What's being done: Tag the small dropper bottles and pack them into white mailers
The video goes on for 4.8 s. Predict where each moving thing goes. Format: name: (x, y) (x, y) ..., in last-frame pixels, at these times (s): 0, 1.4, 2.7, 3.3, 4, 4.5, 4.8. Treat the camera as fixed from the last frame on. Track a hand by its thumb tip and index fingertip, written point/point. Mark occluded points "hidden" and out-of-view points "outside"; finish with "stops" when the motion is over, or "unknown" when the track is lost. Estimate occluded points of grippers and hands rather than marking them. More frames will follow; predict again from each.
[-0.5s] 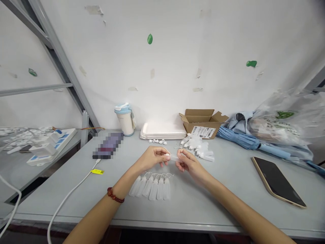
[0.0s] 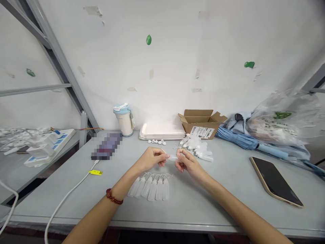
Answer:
small translucent dropper bottle: (172, 158) (176, 156) (173, 156) (174, 159) (186, 144) (182, 153) (183, 155)
left hand: (171, 156)/(167, 162) (173, 153)/(170, 159) (170, 151)/(168, 163) (172, 158)/(170, 166) (147, 145)/(151, 142) (149, 148)/(152, 143) (149, 148)/(153, 142)
right hand: (177, 154)/(179, 157) (177, 156)/(175, 161) (175, 158)/(174, 153) (176, 154)/(182, 163) (189, 146)/(186, 143) (186, 155)/(182, 152) (182, 157)/(178, 155)

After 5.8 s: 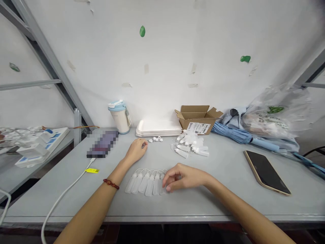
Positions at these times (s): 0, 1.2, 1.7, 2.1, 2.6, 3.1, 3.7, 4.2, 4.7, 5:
small translucent dropper bottle: (163, 185) (169, 159) (167, 156) (166, 155) (169, 153) (168, 153) (168, 153) (166, 153) (168, 152) (168, 151)
small white bottle cap: (147, 143) (152, 144) (161, 148) (163, 149) (165, 151) (163, 152) (162, 152) (161, 153) (164, 152) (163, 151)
left hand: (145, 145)/(148, 146) (154, 147)/(153, 144) (161, 149)/(162, 147) (163, 151)/(163, 149) (165, 150)/(165, 152) (164, 149)/(164, 151) (164, 148)/(164, 151) (164, 145)/(161, 159) (167, 153)/(165, 153) (164, 146)/(164, 156)
right hand: (168, 191)/(163, 190) (170, 167)/(167, 170) (172, 166)/(164, 168) (172, 165)/(167, 170) (172, 153)/(170, 151) (170, 153)/(172, 161) (171, 153)/(171, 161) (170, 156)/(167, 156) (171, 153)/(170, 159) (171, 153)/(169, 154)

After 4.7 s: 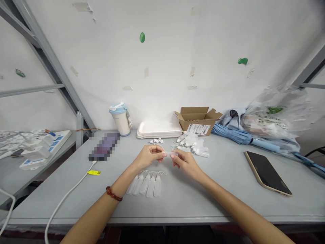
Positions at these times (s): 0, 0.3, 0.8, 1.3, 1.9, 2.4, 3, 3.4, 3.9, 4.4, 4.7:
small translucent dropper bottle: (169, 154) (169, 153) (170, 155) (171, 155) (170, 154) (171, 156) (171, 155) (170, 154) (171, 153) (182, 145) (183, 148)
left hand: (167, 154)/(166, 154) (164, 148)/(165, 157) (168, 155)/(167, 159) (168, 154)/(167, 157) (166, 149)/(165, 161) (169, 157)/(164, 164) (168, 152)/(165, 163) (169, 152)/(165, 164) (168, 156)/(165, 162) (150, 148)/(154, 142) (150, 148)/(154, 143)
right hand: (171, 155)/(171, 161) (172, 155)/(169, 156) (174, 152)/(174, 160) (174, 149)/(180, 160) (173, 156)/(169, 152) (174, 153)/(173, 158) (172, 155)/(169, 153) (173, 154)/(170, 155) (176, 148)/(182, 158) (184, 145)/(183, 143) (187, 146)/(186, 142)

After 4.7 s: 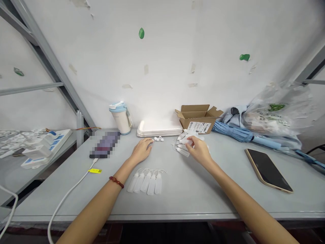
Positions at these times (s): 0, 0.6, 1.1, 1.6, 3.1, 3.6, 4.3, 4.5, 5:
small translucent dropper bottle: (158, 184) (158, 184) (158, 186) (163, 186) (170, 155) (170, 154) stops
small white bottle cap: hidden (154, 140) (154, 142) (153, 145) (166, 155) (166, 153) stops
left hand: (151, 146)/(155, 142) (150, 146)/(156, 141) (150, 146)/(157, 142) (152, 147)/(157, 146) (167, 153)/(167, 155) (166, 149)/(167, 159) (169, 154)/(166, 161) (169, 154)/(169, 158) (168, 153)/(168, 157)
right hand: (188, 144)/(186, 140) (184, 144)/(183, 143) (162, 190)/(155, 188) (162, 184)/(160, 190) (175, 156)/(173, 156) (173, 153)/(173, 153) (173, 151)/(174, 153) (173, 149)/(173, 153) (172, 152)/(171, 151)

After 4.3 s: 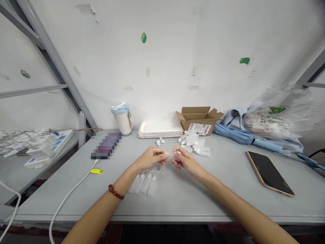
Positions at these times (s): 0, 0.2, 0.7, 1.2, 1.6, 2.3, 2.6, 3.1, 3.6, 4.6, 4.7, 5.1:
small translucent dropper bottle: (171, 156) (171, 156) (170, 154) (171, 154) (172, 154) (171, 155) (171, 153) (170, 153) (171, 152) (180, 147) (180, 148) (180, 152)
small white bottle cap: (167, 155) (168, 155) (166, 153) (167, 154) (168, 154) (168, 155) (167, 153) (165, 152) (167, 153) (176, 145) (176, 147) (176, 150)
left hand: (169, 155)/(167, 162) (170, 156)/(169, 159) (169, 154)/(168, 158) (168, 151)/(167, 162) (170, 153)/(169, 161) (170, 155)/(167, 165) (169, 153)/(167, 162) (167, 148)/(166, 159) (169, 153)/(167, 162) (152, 147)/(157, 144) (154, 148)/(160, 144) (155, 149)/(162, 147)
right hand: (173, 152)/(175, 155) (173, 151)/(174, 155) (172, 154)/(171, 153) (173, 153)/(172, 152) (175, 150)/(174, 155) (174, 152)/(175, 160) (174, 151)/(172, 154) (172, 155)/(170, 152) (175, 151)/(176, 160) (184, 145)/(181, 148) (183, 148)/(181, 148) (178, 155)/(178, 150)

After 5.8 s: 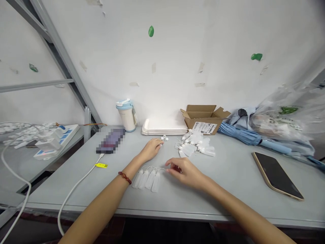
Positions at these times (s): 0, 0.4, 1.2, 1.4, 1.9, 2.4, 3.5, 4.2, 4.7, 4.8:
small translucent dropper bottle: (156, 182) (156, 183) (165, 175) (166, 171) (168, 159) (168, 157) (172, 152) (173, 152) (175, 151) (176, 151)
small white bottle cap: (161, 144) (160, 145) (159, 145) (160, 145) (164, 150) (165, 151) (167, 152) (169, 152) stops
left hand: (160, 145)/(166, 144) (160, 146)/(164, 144) (161, 146)/(163, 144) (162, 146)/(163, 144) (165, 151)/(167, 149) (166, 151)/(168, 149) (171, 151)/(168, 150) (172, 151)/(168, 148) (174, 151)/(172, 154) (175, 151)/(172, 154)
right hand: (168, 170)/(165, 168) (162, 191)/(154, 184) (163, 183)/(161, 178) (163, 180)/(162, 176) (166, 170)/(165, 168) (172, 167)/(166, 167) (178, 148)/(176, 151) (179, 147)/(179, 155) (180, 145)/(180, 155) (181, 144)/(180, 155)

